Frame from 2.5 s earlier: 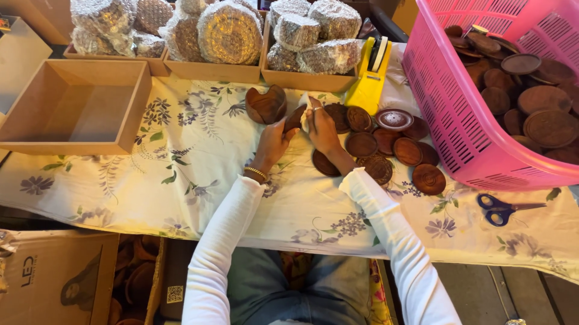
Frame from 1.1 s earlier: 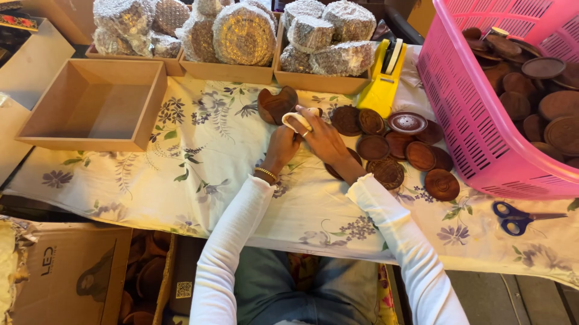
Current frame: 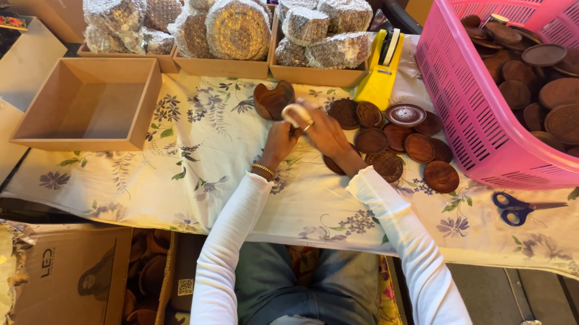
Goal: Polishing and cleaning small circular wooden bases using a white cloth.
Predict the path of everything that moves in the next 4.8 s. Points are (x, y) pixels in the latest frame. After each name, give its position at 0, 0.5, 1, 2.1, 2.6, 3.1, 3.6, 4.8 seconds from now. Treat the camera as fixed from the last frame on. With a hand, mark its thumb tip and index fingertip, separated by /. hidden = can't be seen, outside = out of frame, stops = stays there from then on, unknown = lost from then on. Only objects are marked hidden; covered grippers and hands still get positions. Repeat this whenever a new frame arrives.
round dark wooden base: (295, 129) (294, 129) (298, 125) (302, 113) (302, 109) (307, 112) (299, 111) (308, 115)
white cloth: (297, 116) (300, 112) (310, 107) (313, 99) (291, 112) (297, 117) (304, 113) (296, 131)
left hand: (302, 129)/(301, 124) (301, 132)/(301, 126) (304, 128)/(304, 118) (278, 106)/(312, 100) (268, 107)/(299, 105) (278, 115)/(301, 118) (268, 108)/(306, 109) (281, 112)/(302, 120)
right hand: (305, 122)/(295, 106) (306, 119)/(300, 100) (310, 118)/(308, 98) (298, 121)/(311, 88) (281, 148)/(292, 109) (285, 153)/(292, 114) (294, 148)/(304, 108) (300, 142)/(294, 126)

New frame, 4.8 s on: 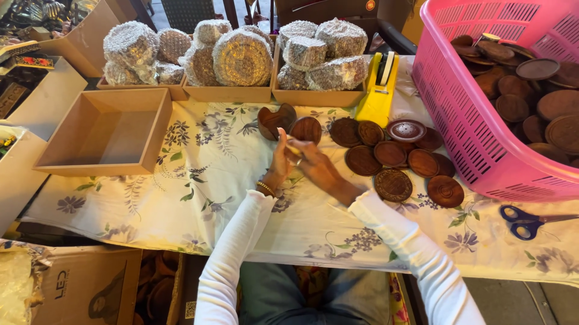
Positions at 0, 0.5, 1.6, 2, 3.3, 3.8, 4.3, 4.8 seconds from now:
round dark wooden base: (306, 132) (309, 128) (302, 126) hidden (293, 116) (311, 116) (309, 120) (308, 121)
white cloth: (293, 147) (300, 131) (309, 107) (314, 107) (281, 126) (292, 116) (286, 121) (285, 118)
left hand: (279, 130)/(300, 136) (280, 131)/(303, 127) (288, 121)/(309, 109) (292, 127)/(312, 130) (266, 124)/(288, 113) (278, 122)/(299, 113) (282, 124)/(301, 117) (284, 127)/(297, 121)
right hand: (298, 158)/(291, 143) (309, 154)/(299, 131) (306, 124)/(308, 98) (303, 131)/(306, 104) (295, 139)/(290, 117) (297, 136)/(295, 112) (292, 142)/(288, 115) (289, 141)/(284, 117)

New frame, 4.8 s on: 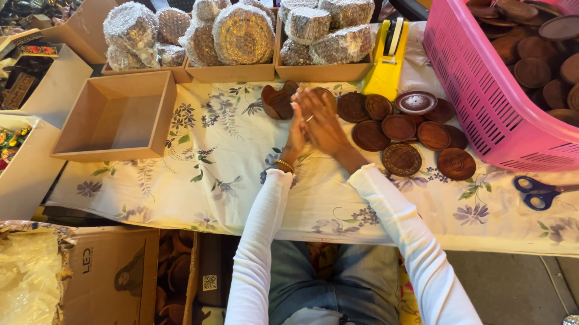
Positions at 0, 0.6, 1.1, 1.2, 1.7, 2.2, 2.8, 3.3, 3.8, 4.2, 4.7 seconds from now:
round dark wooden base: (322, 101) (322, 100) (322, 99) (309, 109) (307, 99) (310, 104) (306, 100) (304, 110) (303, 107) (309, 112) (311, 111)
white cloth: (298, 97) (306, 112) (301, 101) (314, 100) (296, 117) (299, 113) (301, 111) (305, 98) (306, 103) (317, 102) (321, 105)
left hand: (297, 108)/(311, 101) (296, 109)/(317, 105) (283, 106)/(311, 98) (285, 106)/(318, 97) (276, 111)/(302, 105) (280, 107)/(307, 103) (286, 106)/(304, 103) (292, 107)/(310, 99) (291, 108)/(307, 101) (294, 108)/(310, 104) (309, 114)/(312, 103)
right hand: (302, 121)/(296, 97) (306, 119)/(299, 94) (304, 122)/(301, 95) (310, 116)/(309, 90) (304, 129)/(291, 115) (312, 123)/(299, 107) (308, 120)/(305, 106) (313, 124)/(305, 97) (316, 119)/(307, 100) (317, 109)/(311, 100) (322, 113)/(318, 89)

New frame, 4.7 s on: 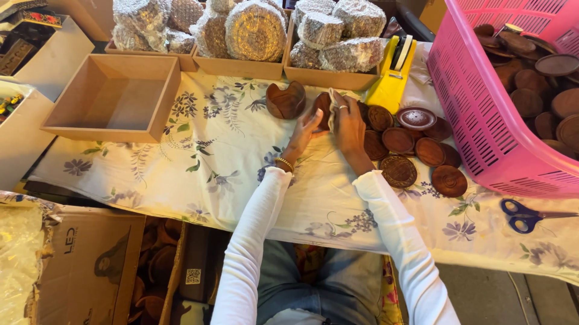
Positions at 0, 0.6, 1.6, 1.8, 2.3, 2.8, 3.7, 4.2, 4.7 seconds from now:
round dark wooden base: (322, 110) (317, 122) (321, 112) (312, 124) (323, 113) (316, 119) (318, 116) (319, 114) (312, 127)
white cloth: (335, 105) (322, 105) (334, 109) (316, 110) (333, 117) (322, 107) (329, 110) (331, 111) (316, 113)
left hand: (320, 112)/(323, 103) (323, 130)/(322, 117) (321, 123)/(322, 109) (315, 126)/(317, 114) (325, 122)/(320, 111) (324, 124)/(320, 117) (322, 124)/(320, 112) (324, 124)/(321, 114) (322, 131)/(317, 122)
right hand: (335, 113)/(335, 89) (329, 125)/(318, 101) (335, 107)/(335, 95) (324, 121)/(316, 104) (336, 108)/(337, 98) (328, 118)/(318, 103) (333, 111)/(334, 96) (330, 109)/(331, 97) (318, 120)/(310, 111)

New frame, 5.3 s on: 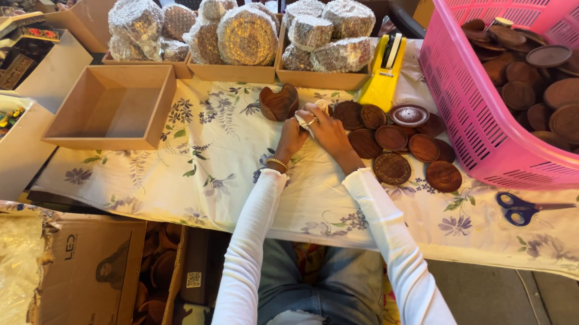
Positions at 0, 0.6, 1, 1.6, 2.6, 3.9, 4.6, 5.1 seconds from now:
round dark wooden base: (304, 126) (304, 126) (316, 117) (308, 127) (322, 109) (308, 127) (311, 129) (318, 116)
white cloth: (308, 116) (308, 119) (329, 116) (315, 119) (305, 113) stops
left hand: (309, 129)/(308, 125) (311, 129)/(308, 124) (321, 131)/(317, 115) (314, 130)/(314, 124) (313, 130)/(314, 124) (317, 128)/(314, 122) (319, 128)/(314, 122) (316, 131)/(313, 126)
right hand: (309, 127)/(299, 112) (309, 127)/(302, 112) (332, 106)/(333, 102) (318, 121)/(316, 106) (307, 126)/(304, 107) (319, 126)/(304, 109) (322, 126)/(311, 108) (313, 129)/(303, 109)

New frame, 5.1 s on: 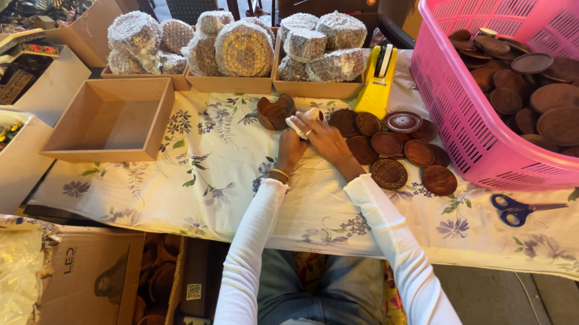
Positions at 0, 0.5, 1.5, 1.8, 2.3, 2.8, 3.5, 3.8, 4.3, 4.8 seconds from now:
round dark wooden base: (312, 122) (304, 134) (307, 121) (310, 119) (304, 139) (314, 126) (317, 122) (313, 124) (318, 122) (318, 127)
white cloth: (301, 122) (304, 121) (317, 115) (322, 120) (301, 131) (322, 113) (323, 108) (319, 115) (333, 110) (326, 115)
left hand: (311, 137)/(308, 131) (310, 134)/(307, 127) (306, 126)/(310, 115) (309, 127)/(308, 118) (305, 136)/(306, 130) (309, 125)/(320, 121) (296, 118)/(321, 110) (291, 117)/(316, 110) (298, 120)/(320, 112) (304, 123)/(326, 121)
right hand: (308, 134)/(298, 115) (313, 129)/(301, 112) (319, 121)/(318, 106) (323, 114)/(323, 104) (311, 136)/(305, 119) (323, 119)/(328, 102) (327, 117)/(327, 101) (324, 128)/(318, 111) (332, 122)/(329, 107) (330, 130)/(322, 113)

